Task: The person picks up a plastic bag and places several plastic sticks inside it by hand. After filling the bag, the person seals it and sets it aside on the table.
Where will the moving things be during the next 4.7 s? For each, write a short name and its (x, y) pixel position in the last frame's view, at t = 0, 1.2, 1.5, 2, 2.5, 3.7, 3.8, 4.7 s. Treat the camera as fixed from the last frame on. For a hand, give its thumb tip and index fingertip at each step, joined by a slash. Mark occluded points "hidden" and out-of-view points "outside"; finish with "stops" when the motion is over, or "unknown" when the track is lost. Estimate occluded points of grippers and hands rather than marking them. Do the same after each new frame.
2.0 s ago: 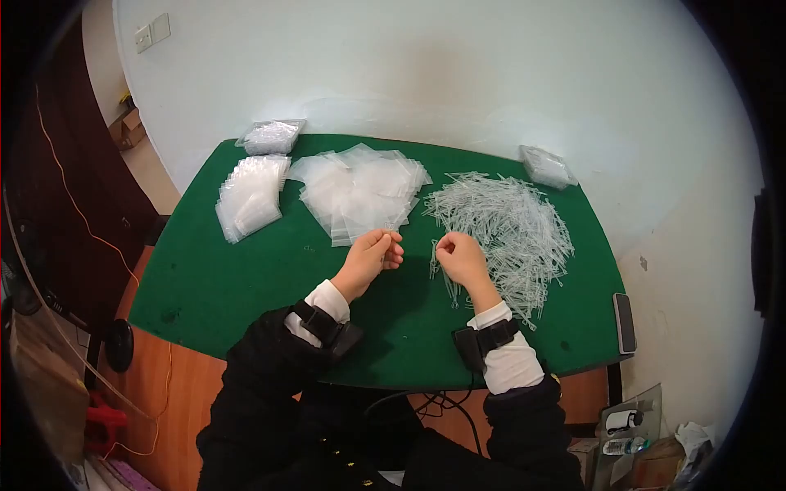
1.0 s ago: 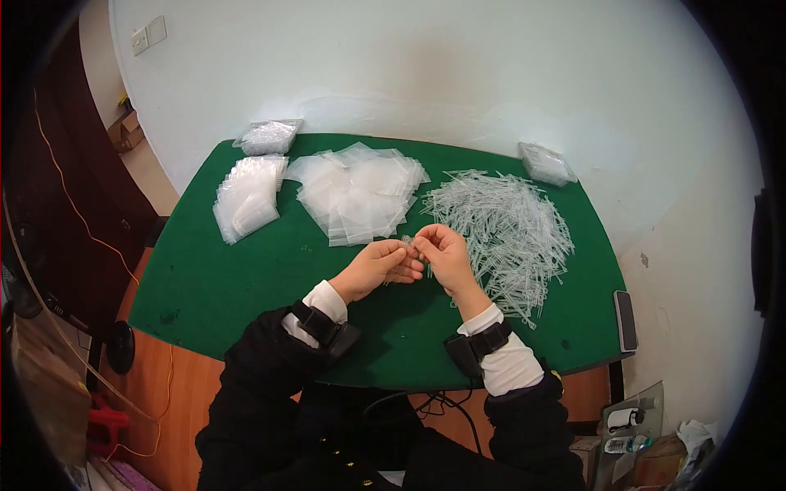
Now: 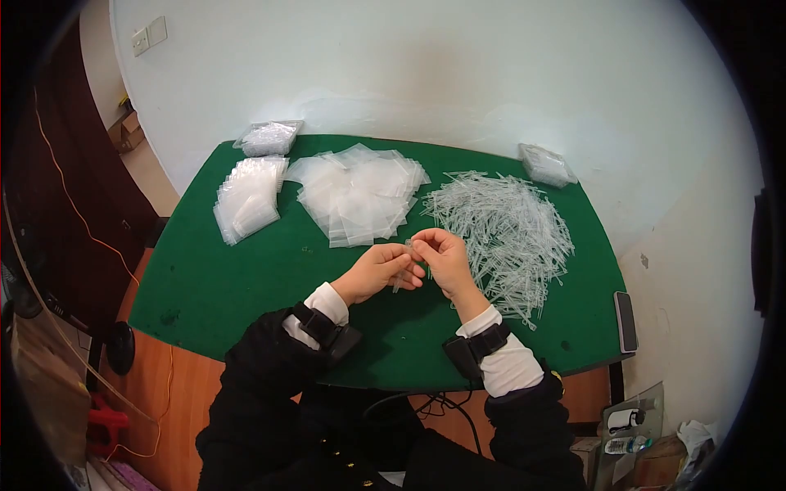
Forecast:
bundle of clear plastic sticks: (403, 263) (400, 258) (399, 258) (378, 244) (379, 250) (395, 259) (398, 261) (403, 263)
left hand: (408, 255)/(420, 262) (405, 252)/(416, 255) (405, 253)/(415, 256) (384, 233)/(392, 239) (385, 236)/(395, 242) (401, 248)/(411, 256) (403, 251)/(413, 259) (408, 256)/(421, 262)
right hand: (417, 242)/(414, 242) (415, 245)/(414, 239) (416, 243)/(416, 234) (437, 247)/(440, 233) (432, 258)/(440, 246) (422, 243)/(424, 239) (420, 246)/(422, 241) (417, 248)/(419, 243)

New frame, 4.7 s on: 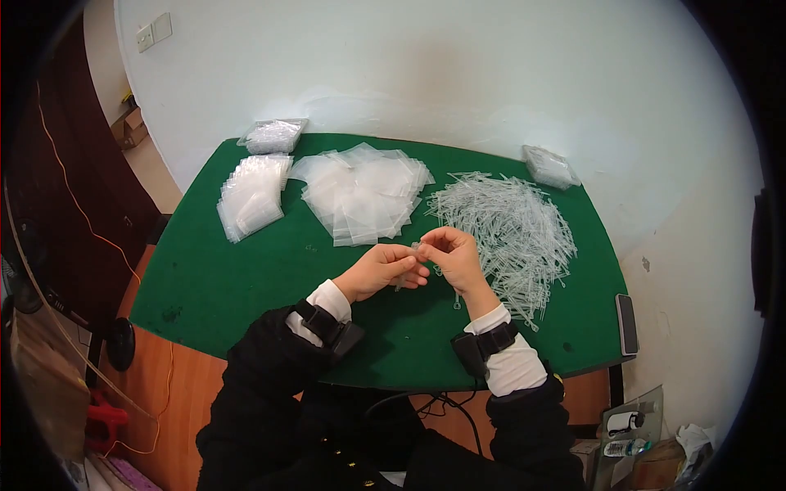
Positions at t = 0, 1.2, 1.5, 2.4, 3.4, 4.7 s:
bundle of clear plastic sticks: (408, 263) (408, 264) (406, 263) (395, 256) (383, 247) (405, 257)
left hand: (413, 256)/(426, 262) (413, 257)/(423, 262) (412, 256)/(423, 261) (403, 245)/(414, 252) (388, 232)/(399, 237) (410, 248)/(421, 257)
right hand: (422, 247)/(424, 243) (421, 249)/(419, 241) (421, 249)/(419, 243) (441, 244)/(441, 242) (447, 263)/(445, 264) (419, 249)/(420, 242)

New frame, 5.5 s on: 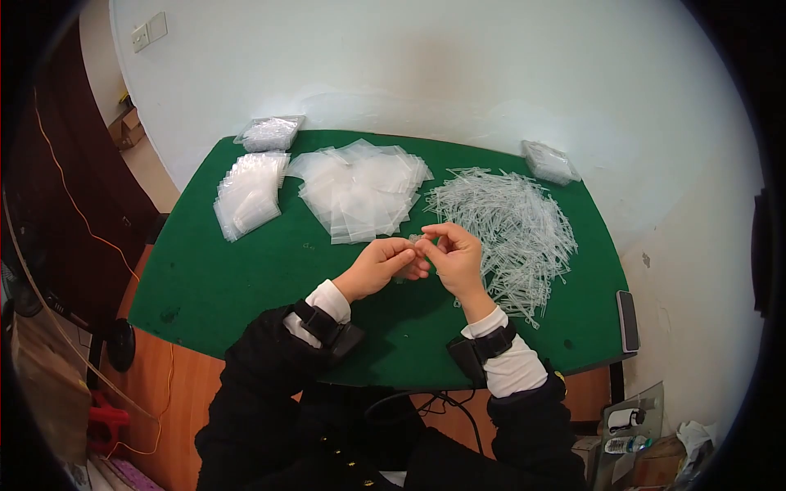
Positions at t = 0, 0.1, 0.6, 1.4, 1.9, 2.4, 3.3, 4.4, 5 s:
bundle of clear plastic sticks: (407, 257) (406, 256) (406, 260) (404, 259) (401, 258) (403, 260) (396, 256) (384, 249) (396, 258)
left hand: (412, 250)/(424, 258) (411, 251)/(424, 257) (411, 251)/(423, 254) (408, 247)/(420, 255) (406, 246)/(418, 253) (409, 249)/(421, 254) (402, 244)/(410, 248) (389, 233)/(397, 242) (400, 241)/(411, 252)
right hand: (422, 244)/(423, 233) (423, 244)/(424, 234) (424, 240)/(422, 235) (420, 244)/(420, 241) (419, 246)/(420, 242) (419, 244)/(419, 242) (440, 249)/(437, 244) (453, 263)/(453, 257) (422, 245)/(418, 237)

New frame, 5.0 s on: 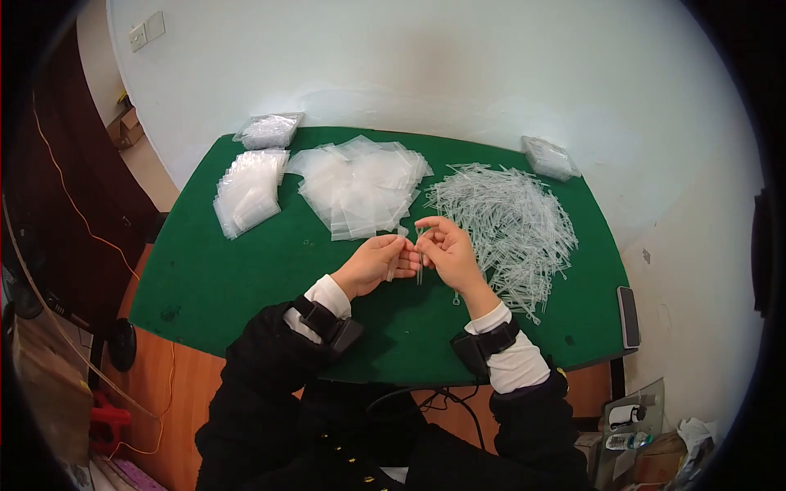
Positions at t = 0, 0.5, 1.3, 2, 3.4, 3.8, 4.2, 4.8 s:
bundle of clear plastic sticks: (397, 254) (403, 259) (405, 257) (399, 250) (387, 245) (387, 243) (391, 234) (395, 234)
few clear plastic sticks: hidden hidden hidden hidden (436, 233) (422, 223) (406, 233) hidden
left hand: (401, 237)/(412, 248) (408, 243)/(420, 257) (411, 245)/(418, 259) (405, 239)/(413, 250) (391, 228)/(399, 236) (388, 224)/(398, 231) (391, 221)/(404, 224) (392, 221)/(407, 224)
right hand: (422, 241)/(418, 233) (420, 241)/(421, 238) (422, 239)/(420, 235) (425, 243)/(417, 229) (451, 243)/(456, 243) (428, 234)/(433, 236) (413, 239)/(411, 244) (409, 240)/(407, 255)

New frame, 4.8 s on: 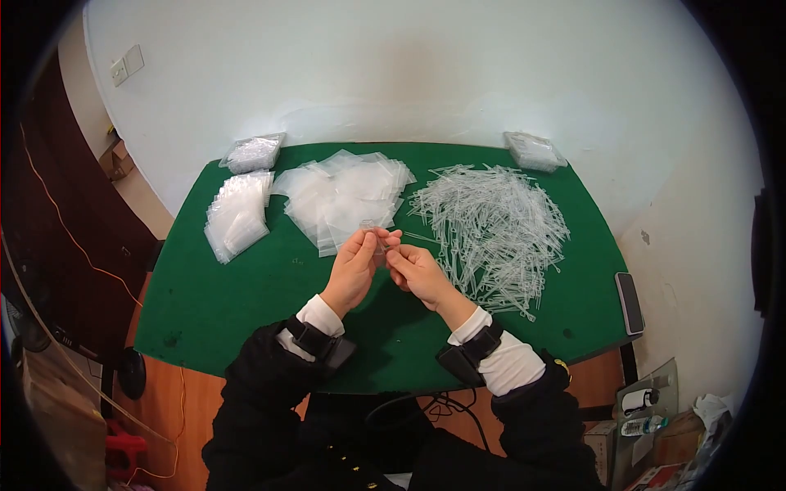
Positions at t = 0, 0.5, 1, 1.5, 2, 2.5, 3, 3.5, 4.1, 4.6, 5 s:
bundle of clear plastic sticks: (375, 247) (376, 249) (361, 249) (360, 247) (363, 251) (355, 247) (358, 245) (382, 265) stops
few clear plastic sticks: hidden hidden hidden (420, 237) (420, 243) (392, 244) (388, 261) hidden hidden hidden hidden
left hand: (370, 234)/(385, 235) (372, 235)/(385, 239) (348, 226)/(361, 229) (360, 232)/(370, 238) (362, 234)/(374, 238) (354, 231)/(364, 234) (356, 231)/(368, 234) (385, 249)/(396, 259) (393, 255)/(405, 269) (392, 258)/(403, 270) (389, 253)/(397, 263)
right hand: (389, 250)/(389, 266) (389, 254)/(387, 268) (417, 239)/(420, 247) (436, 241)/(439, 239) (435, 245)/(439, 244) (415, 245)/(416, 244) (405, 253)/(402, 253) (403, 249)/(398, 247) (406, 244)/(404, 239) (406, 246)/(400, 241) (413, 240)/(408, 234)

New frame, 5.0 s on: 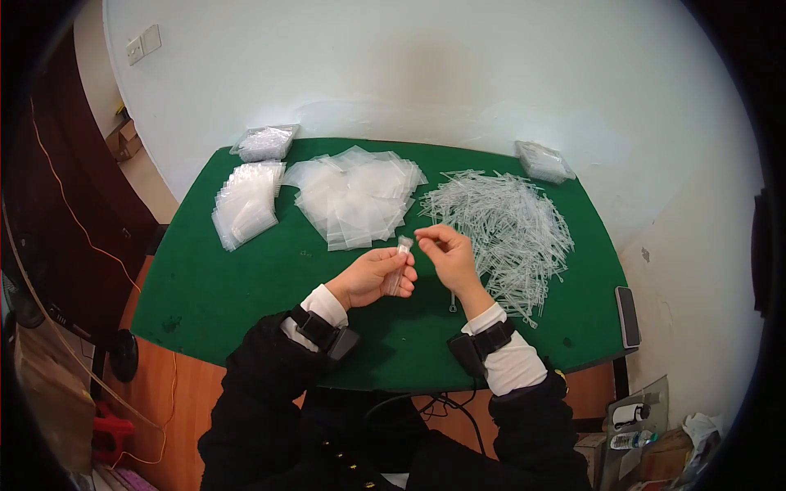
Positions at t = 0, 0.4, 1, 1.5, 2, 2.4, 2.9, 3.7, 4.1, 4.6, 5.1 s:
bundle of clear plastic sticks: (398, 265) (365, 243) (370, 245) (372, 243) (368, 244) (366, 240) (357, 237) (392, 268) (396, 272) (398, 272) (400, 266)
few clear plastic sticks: hidden hidden (436, 243) (432, 247) (427, 225) (427, 226) (400, 240) (411, 257) hidden hidden hidden
left hand: (400, 251)/(408, 261) (366, 227)/(372, 233) (371, 231)/(377, 238) (373, 232)/(380, 239) (370, 230)/(377, 237) (368, 228)/(375, 235) (358, 223)/(367, 230) (401, 259)/(408, 271) (404, 262)/(411, 275) stops
right hand: (425, 240)/(420, 234) (458, 232)/(463, 230) (445, 253)/(449, 255) (445, 254)/(448, 255) (434, 235)/(439, 233) (435, 235)/(437, 233) (425, 242)/(422, 242) (413, 259)/(417, 244) (414, 255)/(413, 236) (414, 256)/(412, 242) (414, 254)/(410, 245)

